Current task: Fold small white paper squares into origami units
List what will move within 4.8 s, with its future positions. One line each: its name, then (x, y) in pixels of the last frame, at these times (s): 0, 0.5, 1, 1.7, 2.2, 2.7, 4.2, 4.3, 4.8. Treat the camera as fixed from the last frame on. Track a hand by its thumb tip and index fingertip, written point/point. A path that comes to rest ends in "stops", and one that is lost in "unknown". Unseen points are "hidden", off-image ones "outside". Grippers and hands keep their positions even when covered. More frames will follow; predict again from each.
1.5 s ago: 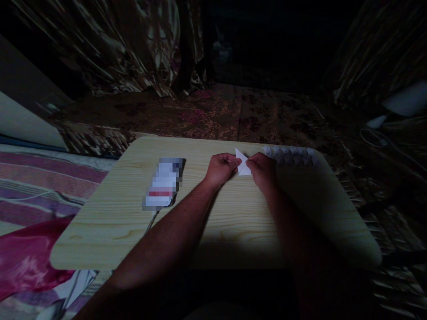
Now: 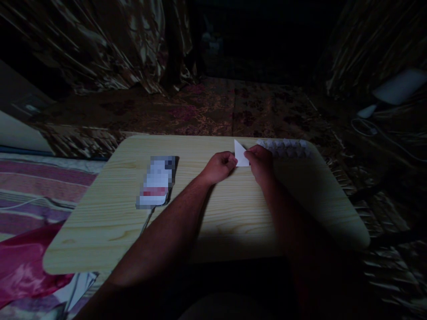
small white folded paper: (240, 156) (241, 154) (237, 150) (235, 160) (235, 158) (233, 157) (234, 156) (233, 156) (231, 163)
left hand: (239, 160)/(235, 167) (241, 160)/(235, 168) (236, 156)/(231, 159) (236, 158)/(235, 159) (230, 155)/(229, 157) (227, 153)/(227, 156) (230, 152)/(226, 149) (228, 152)/(225, 148) (228, 156)/(230, 151)
right hand: (246, 152)/(247, 154) (247, 151)/(247, 155) (241, 153)/(242, 156) (240, 158)/(238, 158) (242, 156)/(241, 157) (245, 155)/(243, 155) (244, 150)/(244, 152) (245, 151)/(242, 151) (241, 167)/(236, 162)

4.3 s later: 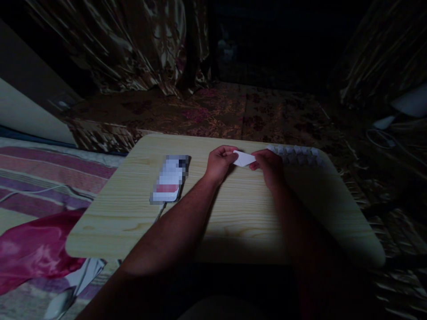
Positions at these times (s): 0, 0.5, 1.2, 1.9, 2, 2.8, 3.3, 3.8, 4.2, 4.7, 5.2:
small white folded paper: (244, 159) (241, 166) (240, 168) (243, 167) (243, 167) (246, 169) stops
left hand: (240, 155)/(236, 151) (239, 159)/(241, 154) (244, 162)/(242, 157) (247, 163)/(243, 159) (247, 163)/(243, 159) (249, 165)/(246, 161) stops
right hand: (256, 155)/(253, 155) (252, 170)/(247, 165) (246, 175)/(245, 171) (246, 164)/(249, 167) (246, 164)/(249, 166) (247, 163)/(250, 164) stops

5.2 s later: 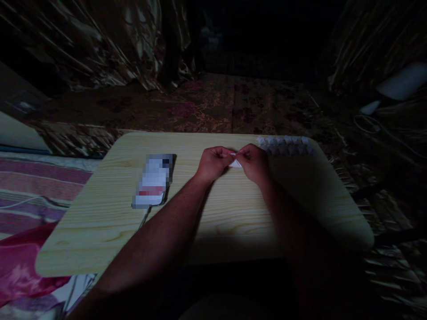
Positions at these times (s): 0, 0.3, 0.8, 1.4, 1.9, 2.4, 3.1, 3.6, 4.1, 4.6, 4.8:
small white folded paper: (236, 162) (234, 162) (234, 162) (233, 161) (235, 157) (234, 157) (233, 156) (234, 157) (232, 156) stops
left hand: (239, 157)/(234, 157) (237, 156)/(233, 156) (238, 157)/(234, 155) (235, 153)/(231, 157) (233, 150)/(231, 153) (232, 150)/(231, 153) (231, 149)/(229, 153) (231, 149)/(230, 154) (228, 147)/(227, 152) stops

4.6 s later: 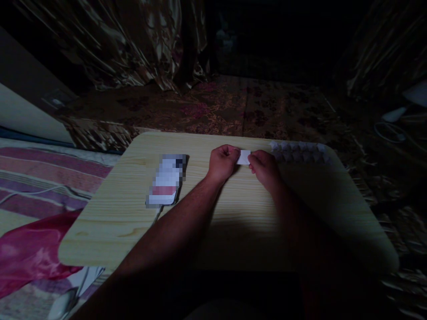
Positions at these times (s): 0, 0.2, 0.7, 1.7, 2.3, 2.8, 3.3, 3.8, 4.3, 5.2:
left hand: (240, 150)/(239, 154) (240, 150)/(239, 154) (241, 149)/(239, 153) (248, 157)/(246, 156) (246, 158)/(244, 156) (237, 146)/(235, 151) (247, 159)/(246, 158) (243, 156)/(242, 155) stops

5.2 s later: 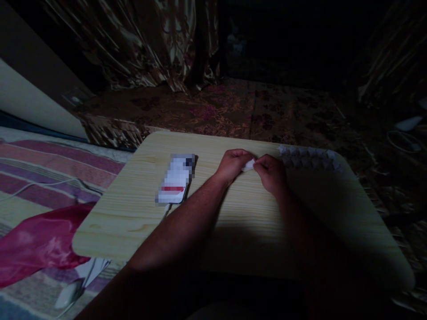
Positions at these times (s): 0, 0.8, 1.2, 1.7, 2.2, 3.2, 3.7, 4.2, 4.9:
small white folded paper: (250, 165) (254, 157) (254, 159) (256, 161) (256, 161) (257, 162) (256, 165) (257, 159) (255, 163)
right hand: (254, 164)/(255, 168) (256, 163)/(258, 149) (254, 164)/(257, 156) (259, 163)/(262, 155) (261, 158)/(264, 154) (266, 163)/(262, 154) (260, 160)/(260, 155) (258, 160)/(257, 159) (257, 162)/(255, 165)

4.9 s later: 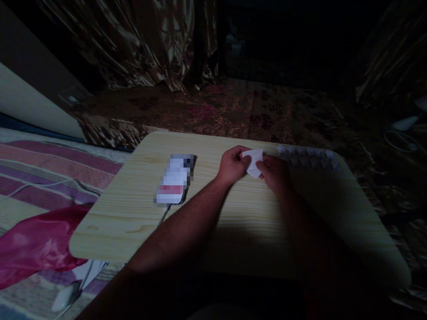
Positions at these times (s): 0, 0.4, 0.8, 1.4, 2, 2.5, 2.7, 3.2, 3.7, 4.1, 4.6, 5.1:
small white folded paper: (254, 163) (253, 159) (255, 163) (254, 167) (248, 161) (248, 161) (247, 161) (246, 163) (262, 152) stops
left hand: (251, 158)/(251, 154) (249, 156)/(247, 153) (249, 158)/(250, 154) (254, 159)/(249, 154) (256, 160)/(250, 150) (257, 161)/(253, 158) (256, 160)/(252, 158) (241, 146)/(239, 147) (256, 156)/(254, 153) (254, 154)/(255, 154) (254, 153)/(253, 156) (254, 157)/(254, 157)
right hand: (256, 162)/(254, 165) (258, 161)/(255, 156) (260, 161)/(257, 156) (260, 164)/(256, 164) (254, 165)/(254, 169) (252, 167)/(255, 172) (252, 168)/(255, 172) (252, 170)/(255, 174) (263, 156)/(264, 162) stops

